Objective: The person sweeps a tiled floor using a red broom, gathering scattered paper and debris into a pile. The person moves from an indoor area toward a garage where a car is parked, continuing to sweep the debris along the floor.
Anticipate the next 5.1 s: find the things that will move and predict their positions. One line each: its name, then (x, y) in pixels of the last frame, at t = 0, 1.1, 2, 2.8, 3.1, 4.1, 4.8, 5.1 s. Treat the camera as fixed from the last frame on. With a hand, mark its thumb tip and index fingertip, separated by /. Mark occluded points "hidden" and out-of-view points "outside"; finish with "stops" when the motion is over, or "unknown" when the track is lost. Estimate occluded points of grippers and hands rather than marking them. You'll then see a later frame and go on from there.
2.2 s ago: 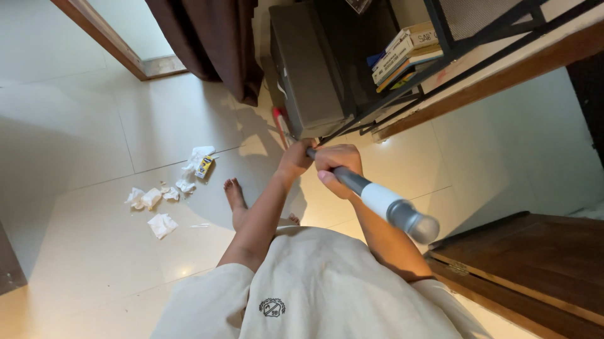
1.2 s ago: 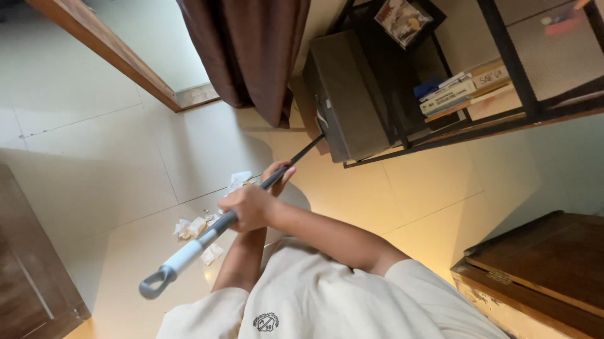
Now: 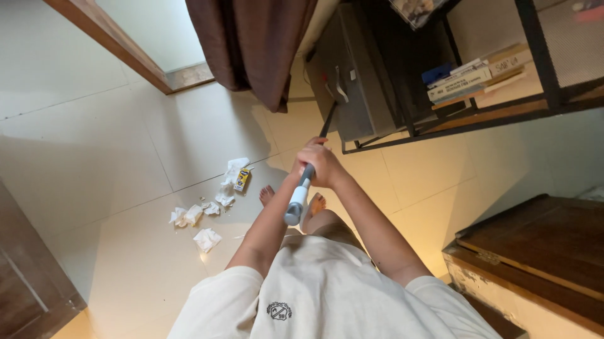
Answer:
red broom with grey handle: (322, 137) (391, 160) (343, 158) (310, 152) (289, 131) (309, 75) (272, 88) (272, 114)
left hand: (318, 161)/(323, 142) (386, 165)/(389, 157) (330, 154)/(330, 149) (322, 125)/(323, 126) (307, 128)/(304, 121) (310, 89)/(315, 81) (280, 93)/(283, 90) (282, 117)/(279, 121)
right hand: (295, 172)/(303, 168) (423, 176)/(427, 192) (396, 179)/(394, 187) (285, 150)/(299, 157) (258, 154)/(272, 161) (323, 58)/(337, 75) (270, 91)/(292, 96) (274, 105)/(294, 112)

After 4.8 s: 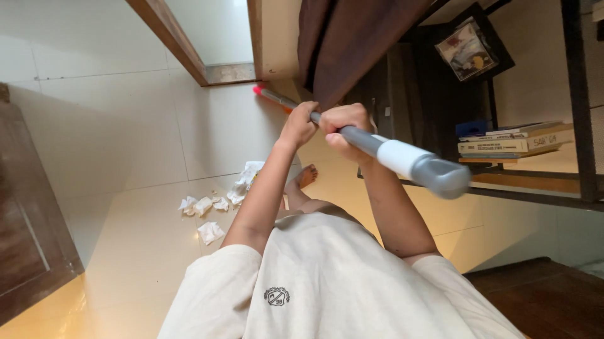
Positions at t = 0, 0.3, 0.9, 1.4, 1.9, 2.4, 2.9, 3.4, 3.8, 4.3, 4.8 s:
red broom with grey handle: (316, 118) (311, 142) (334, 183) (363, 201) (331, 184) (341, 182) (403, 207) (395, 219) (379, 218) (373, 214) (349, 222)
left hand: (318, 117)/(321, 115) (315, 141)/(311, 143) (338, 177)/(333, 178) (362, 194)/(365, 188) (308, 197)/(308, 191) (339, 195)/(343, 171) (401, 211)/(403, 199) (392, 215)/(389, 207) (374, 208)/(371, 205) (372, 199)/(365, 200) (347, 194)/(337, 202)
right hand: (322, 134)/(340, 140) (323, 147)/(337, 155) (346, 202)/(359, 209) (375, 230)/(379, 237) (299, 204)/(306, 208) (309, 204)/(318, 209) (421, 224)/(426, 237) (439, 237)/(437, 252) (417, 243)/(419, 254) (445, 234)/(440, 244) (406, 248)/(405, 253)

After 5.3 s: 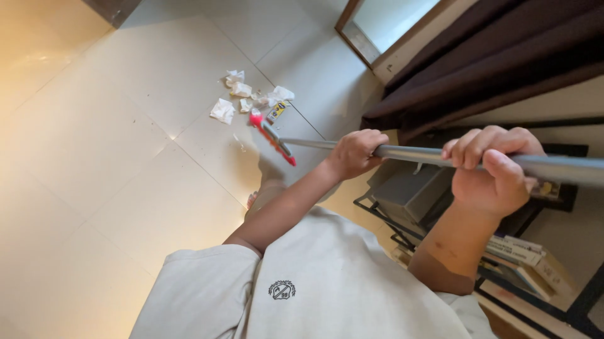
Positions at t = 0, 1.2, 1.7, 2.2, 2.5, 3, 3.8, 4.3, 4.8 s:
red broom with grey handle: (385, 151) (300, 174) (283, 184) (239, 194) (248, 195) (224, 165) (215, 122) (216, 91) (204, 85)
thin clear plastic wrapper: (240, 142) (221, 151) (206, 149) (190, 145) (180, 144) (180, 144) hidden hidden hidden
left hand: (384, 155)/(378, 149) (305, 164)/(302, 168) (292, 169)/(286, 181) (255, 175)/(252, 183) (259, 180)/(258, 187) (233, 159)/(231, 168) (228, 127)/(226, 124) (228, 104)/(226, 90) (219, 89)/(221, 81)
right hand: (487, 159)/(486, 162) (301, 185)/(322, 198) (311, 183)/(335, 198) (231, 217)/(255, 229) (265, 200)/(292, 211) (233, 147)/(255, 165) (217, 101)/(243, 107) (244, 49)/(267, 60) (196, 75)/(220, 85)

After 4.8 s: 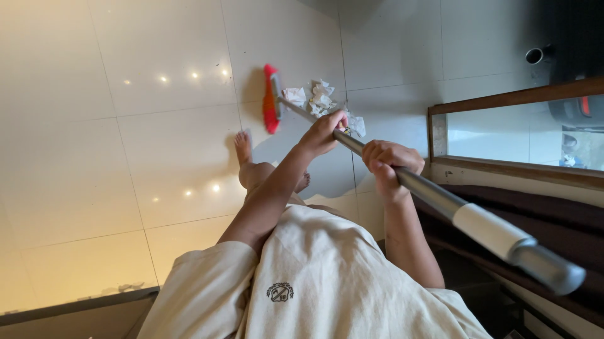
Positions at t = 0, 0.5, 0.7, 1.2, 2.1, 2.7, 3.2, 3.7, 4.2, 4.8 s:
red broom with grey handle: (343, 138) (294, 108) (276, 100) (309, 86) (294, 70) (267, 81) (312, 73) (329, 106) (380, 130) (415, 138)
small yellow carton: (342, 124) (342, 124) (342, 124) (342, 124) (342, 124) (342, 124) (342, 124) (342, 124) (342, 124) (425, 95)
squarish white tissue: (294, 97) (294, 97) (294, 97) (294, 97) (294, 97) (294, 97) (294, 97) (294, 97) (294, 97) (403, 56)
long crumpled white tissue: (356, 125) (356, 125) (356, 125) (356, 125) (356, 125) (356, 125) (356, 125) (356, 125) (356, 125) (435, 103)
crumpled white tissue: (322, 89) (322, 89) (322, 89) (322, 89) (322, 89) (322, 89) (322, 89) (322, 89) (322, 89) (425, 59)
crumpled cream tissue: (321, 100) (321, 100) (321, 100) (321, 100) (321, 100) (321, 100) (321, 100) (321, 100) (321, 100) (418, 70)
left hand: (338, 132)/(345, 129) (284, 116)/(293, 106) (270, 112)/(280, 102) (307, 97)/(317, 92) (287, 85)/(300, 78) (261, 96)/(274, 91) (316, 90)/(323, 88) (329, 119)/(322, 123) (367, 138)/(360, 137) (403, 143)/(393, 140)
right hand: (370, 159)/(378, 175) (341, 108)/(351, 128) (300, 95)/(311, 116) (338, 90)/(346, 118) (312, 61)/(320, 93) (289, 65)/(287, 85) (311, 59)/(312, 88) (350, 84)/(351, 118) (425, 125)/(421, 160) (450, 147)/(443, 175)

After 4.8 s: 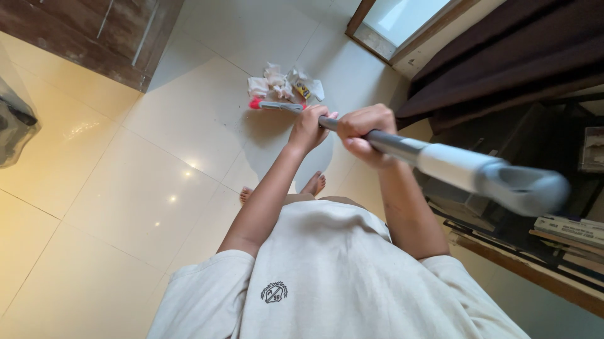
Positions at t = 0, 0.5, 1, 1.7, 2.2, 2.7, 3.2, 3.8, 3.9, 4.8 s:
red broom with grey handle: (328, 122) (359, 112) (389, 102) (344, 82) (309, 70) (285, 49) (247, 49) (258, 50) (255, 49) (244, 41)
small yellow carton: (301, 90) (294, 55) stops
squarish white tissue: (258, 87) (251, 75) (251, 75) (251, 75) (251, 75) (251, 75) (251, 75) (251, 75) (203, 11) (245, 36)
long crumpled white tissue: (313, 88) (306, 61) stops
crumpled white tissue: (273, 72) (266, 55) (266, 55) (266, 55) (266, 55) (266, 55) (266, 55) (266, 55) (222, 3) (261, 22)
crumpled cream tissue: (277, 82) (272, 66) (272, 66) (272, 66) (272, 66) (272, 66) (272, 66) (272, 66) (228, 13) (267, 33)
left hand: (334, 118)/(326, 124) (354, 114)/(350, 120) (377, 103)/(370, 111) (345, 78)/(337, 89) (319, 70)/(311, 81) (290, 70)/(285, 70) (266, 59)/(260, 61) (275, 66)/(276, 65) (275, 61)/(274, 60) (262, 58)/(265, 54)
right hand: (338, 137)/(360, 149) (381, 110)/(398, 123) (435, 95)/(448, 109) (360, 83)/(378, 97) (305, 64)/(328, 81) outside/(340, 24) (233, 36)/(255, 57) (242, 32)/(262, 51) (233, 42)/(256, 61) (221, 21)/(249, 44)

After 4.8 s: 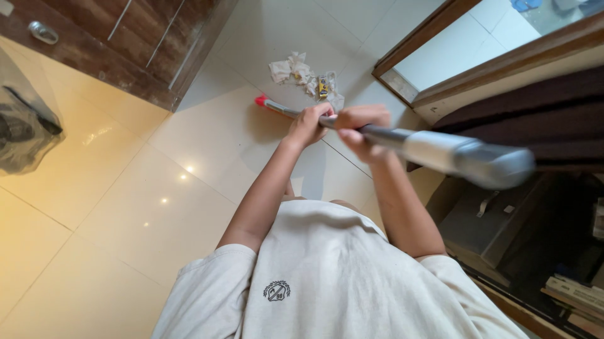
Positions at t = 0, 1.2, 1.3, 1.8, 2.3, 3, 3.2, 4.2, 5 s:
red broom with grey handle: (327, 121) (304, 107) (299, 108) (322, 71) (303, 71) (291, 68) (247, 105) (174, 132) (188, 125)
left hand: (327, 124)/(331, 121) (302, 115)/(305, 112) (297, 116)/(297, 116) (320, 83)/(327, 76) (299, 89)/(301, 83) (290, 81)/(289, 78) (247, 116)/(248, 112) (187, 141)/(192, 132) (209, 128)/(217, 114)
right hand: (337, 129)/(349, 142) (345, 83)/(360, 102) (343, 78)/(354, 95) (347, 36)/(359, 57) (337, 17)/(349, 32) outside/(357, 9) (276, 47)/(285, 58) (166, 110)/(189, 114) (164, 111)/(172, 126)

